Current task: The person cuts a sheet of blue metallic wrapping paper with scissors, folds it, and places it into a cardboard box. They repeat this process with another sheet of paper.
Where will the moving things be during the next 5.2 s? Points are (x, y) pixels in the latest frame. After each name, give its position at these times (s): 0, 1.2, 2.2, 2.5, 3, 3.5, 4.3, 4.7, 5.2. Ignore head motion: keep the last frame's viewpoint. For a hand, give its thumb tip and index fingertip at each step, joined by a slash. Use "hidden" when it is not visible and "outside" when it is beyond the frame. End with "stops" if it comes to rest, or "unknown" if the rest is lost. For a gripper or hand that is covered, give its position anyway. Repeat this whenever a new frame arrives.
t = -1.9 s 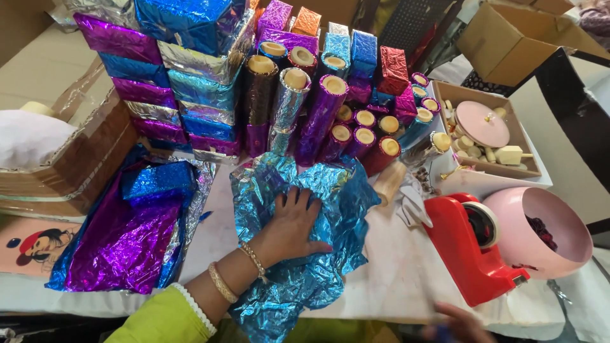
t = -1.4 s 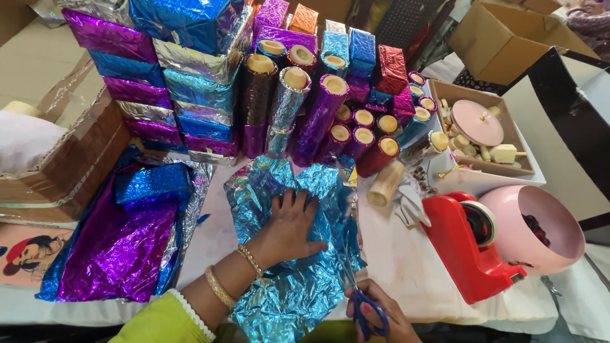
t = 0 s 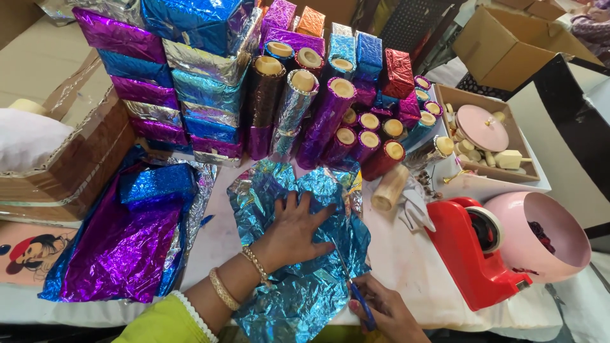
blue-handled scissors: (354, 289) (353, 280) (351, 275) (353, 272) (348, 269) (344, 263) (342, 252) (338, 247) (337, 245)
large light-blue foil sheet: (297, 252) (299, 251) (296, 248) (295, 249) (293, 248) (292, 248) (291, 244) (290, 240) (290, 237)
left hand: (331, 251)/(334, 207) (330, 256)/(318, 224) (333, 268)/(330, 205) (334, 255)/(326, 203) (325, 258)/(319, 207) (326, 260)/(322, 198) (325, 237)/(319, 185) stops
right hand: (351, 301)/(352, 292) (349, 293)/(350, 281) (347, 285)/(349, 273) (348, 283)/(350, 269) (344, 278)/(345, 266) (339, 273)/(341, 260) (337, 261)/(342, 252) (333, 257)/(337, 247) (333, 251)/(336, 243)

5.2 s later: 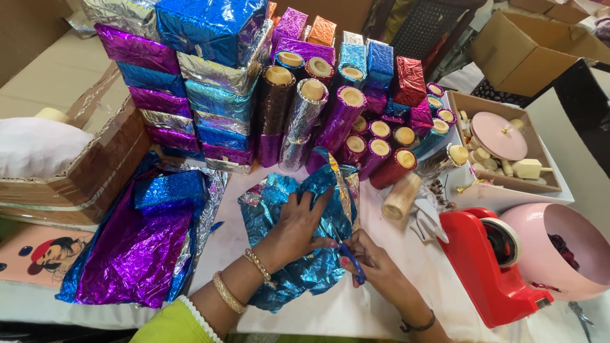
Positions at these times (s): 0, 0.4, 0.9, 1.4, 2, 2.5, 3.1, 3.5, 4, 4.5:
blue-handled scissors: (346, 252) (350, 252) (349, 249) (349, 247) (351, 241) (350, 240) (348, 241) (346, 245) stops
blue and silver foil offcut: hidden hidden hidden hidden (321, 169) (307, 192) (306, 194) (321, 194) (326, 190) (326, 197)
left hand: (333, 248)/(329, 188) (330, 225)/(328, 184) (328, 223)/(326, 185) (326, 219)/(322, 184) (321, 215)/(320, 180) (305, 220)/(308, 203) (306, 222)/(306, 215) (318, 220)/(322, 190) (322, 221)/(315, 181) (323, 222)/(315, 179)
right hand: (342, 258)/(344, 250) (344, 263)/(351, 251) (342, 258)/(342, 234) (341, 254)/(346, 234) (345, 249)/(346, 237) (344, 249)/(344, 235) (340, 254)/(342, 235) (338, 257)/(342, 238) (341, 256)/(345, 238) (340, 256)/(344, 244)

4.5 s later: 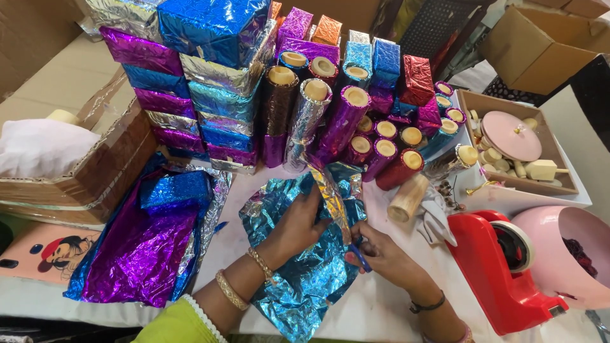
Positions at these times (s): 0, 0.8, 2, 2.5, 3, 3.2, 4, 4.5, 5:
blue-handled scissors: (354, 249) (353, 247) (350, 246) (348, 245) (347, 247) (348, 246) (404, 246) (405, 264) (405, 264)
large light-blue foil sheet: (303, 253) (307, 254) (304, 253) (304, 253) (304, 253) (304, 253) (305, 235) (310, 230) (327, 218)
blue and silver foil offcut: (330, 197) (332, 186) outside outside outside outside hidden hidden hidden
left hand: (328, 222)/(320, 179) (321, 205)/(323, 166) outside unknown
right hand: (345, 257)/(349, 245) (344, 259)/(351, 241) (340, 260)/(349, 238) (347, 263)/(354, 238) (353, 261)/(354, 237) (353, 262)/(354, 238) (393, 258)/(409, 233) (399, 270)/(399, 237) (395, 228)/(403, 220)

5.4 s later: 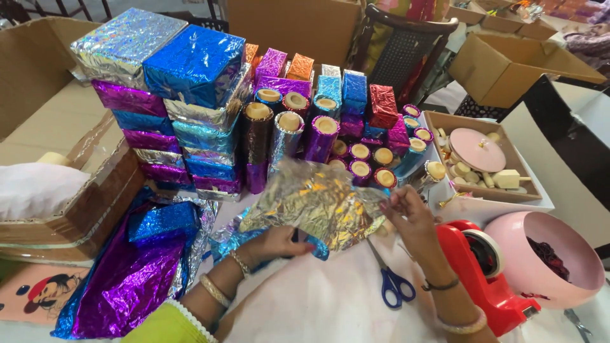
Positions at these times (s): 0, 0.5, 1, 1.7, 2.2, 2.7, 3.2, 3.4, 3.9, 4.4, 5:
large light-blue foil sheet: (315, 205) (358, 246) (334, 239) (348, 241) (347, 218) (359, 242) (351, 248) (344, 242) (353, 249) (339, 235) (324, 237)
small light-blue foil sheet: (234, 243) (265, 236) (265, 236) (265, 236) (265, 236) (265, 236) (265, 236) (265, 236) (268, 242) (255, 243) (222, 246)
left hand: (312, 244)/(319, 211) (325, 273)/(351, 256) (303, 223)/(313, 210) (303, 225)/(322, 206) (277, 202)/(284, 187) (330, 231)/(333, 196) (305, 211)/(300, 210) (301, 207)/(297, 198) (335, 269)/(328, 260) (334, 262)/(317, 264) (315, 246)/(298, 219)
right hand: (381, 210)/(391, 205) (361, 209)/(362, 200) (388, 198)/(372, 195) (358, 225)/(362, 205) (384, 207)/(383, 193) (381, 210)/(373, 206) (367, 218)/(367, 217) (363, 224)/(363, 215) (359, 230)/(358, 221) (366, 216)/(365, 211) (360, 244)/(362, 228)

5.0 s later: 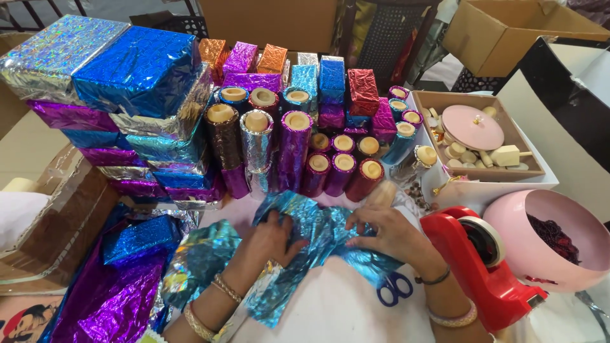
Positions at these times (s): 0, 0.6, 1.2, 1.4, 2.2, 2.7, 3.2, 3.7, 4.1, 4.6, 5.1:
blue-handled scissors: (391, 284) (391, 284) (391, 284) (391, 284) (391, 284) (391, 284) (391, 284) (391, 284) (381, 283) (384, 297) (360, 312)
large light-blue foil sheet: (315, 236) (303, 243) (293, 258) (298, 275) (291, 275) (290, 274) (295, 251) (291, 253) (291, 261) (283, 271) (286, 278)
left hand: (306, 245)/(287, 219) (296, 242)/(279, 219) (294, 229)/(287, 216) (304, 256)/(305, 219) (303, 253)/(297, 229) (303, 252)/(292, 227) (307, 246)/(305, 222) (316, 279)/(311, 225) (321, 276)/(314, 226) (322, 276)/(318, 229) (317, 263)/(317, 231)
right hand: (351, 242)/(352, 225) (324, 262)/(321, 240) (328, 263)/(335, 256) (329, 255)/(330, 232) (319, 220)/(318, 208) (329, 221)/(328, 208) (356, 240)/(343, 226) (398, 237)/(388, 228) (398, 293)/(399, 276) (393, 316)/(392, 272) (374, 333)/(364, 290)

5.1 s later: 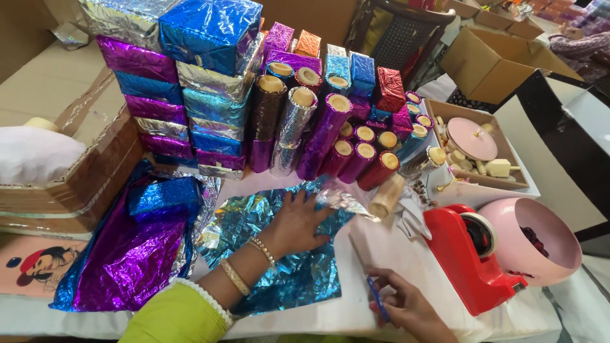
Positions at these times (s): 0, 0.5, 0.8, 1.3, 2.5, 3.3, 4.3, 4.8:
blue-handled scissors: (371, 283) (359, 280) (349, 274) (348, 267) (345, 259) (344, 250) (343, 239) (344, 236)
left hand: (326, 241)/(328, 212) (330, 246)/(332, 199) (331, 248)/(331, 199) (330, 248)/(329, 200) (325, 235)/(323, 199) (329, 237)/(321, 198) (327, 240)/(321, 204) (328, 241)/(320, 204)
right hand: (376, 306)/(368, 268) (363, 283)/(358, 283) (352, 284)/(349, 281) (347, 274)/(347, 273) (342, 264)/(343, 268) (341, 254)/(339, 237) (339, 239)/(338, 236) (340, 233)/(339, 228)

